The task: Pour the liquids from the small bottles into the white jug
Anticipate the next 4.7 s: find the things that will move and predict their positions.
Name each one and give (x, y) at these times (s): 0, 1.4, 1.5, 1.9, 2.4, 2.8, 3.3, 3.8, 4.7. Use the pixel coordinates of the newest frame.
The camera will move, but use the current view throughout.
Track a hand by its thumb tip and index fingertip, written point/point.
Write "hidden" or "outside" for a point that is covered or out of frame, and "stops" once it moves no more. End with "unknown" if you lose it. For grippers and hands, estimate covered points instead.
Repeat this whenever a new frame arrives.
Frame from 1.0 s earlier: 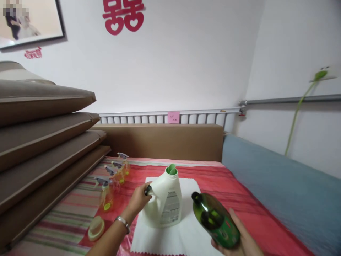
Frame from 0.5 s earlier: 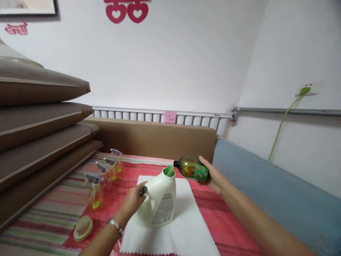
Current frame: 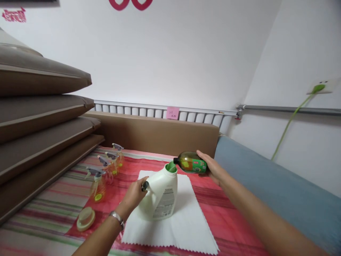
green glass-look bottle with green label: (192, 163) (191, 158) (191, 158) (189, 156) (187, 154) (183, 153) (170, 154) (198, 192) (162, 242)
black pump dispenser head with tube: (145, 186) (145, 186) (145, 187) (145, 186) (145, 186) (145, 186) (145, 187) (131, 178) (102, 190)
left hand: (144, 192)/(152, 182) (144, 191)/(151, 181) (144, 191)/(151, 182) (144, 191)/(151, 182) (144, 191)/(151, 183) (143, 191)/(151, 185) (144, 191)/(152, 183) (139, 183)/(138, 171) (123, 183)/(122, 171)
right hand: (197, 151)/(194, 156) (191, 146)/(192, 146) (190, 146)/(191, 145) (188, 144)/(191, 142) (185, 144)/(188, 141) (178, 146)/(182, 138) (168, 163)/(161, 145) (207, 182)/(201, 177) (174, 226)/(162, 227)

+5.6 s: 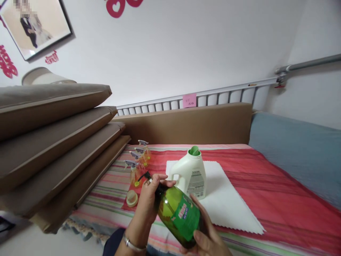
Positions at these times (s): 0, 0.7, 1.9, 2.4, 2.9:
green glass-look bottle with green label: (179, 215) (175, 219) (156, 228) (153, 224) (155, 219)
black pump dispenser head with tube: (148, 178) (144, 179) (132, 191) (132, 196) (132, 193)
left hand: (158, 173)/(165, 176) (155, 175)/(162, 177) (147, 193)/(153, 193) (148, 204)/(156, 202) (149, 196)/(153, 193)
right hand: (196, 218)/(185, 198) (192, 224)/(180, 200) (178, 216)/(154, 222) unknown

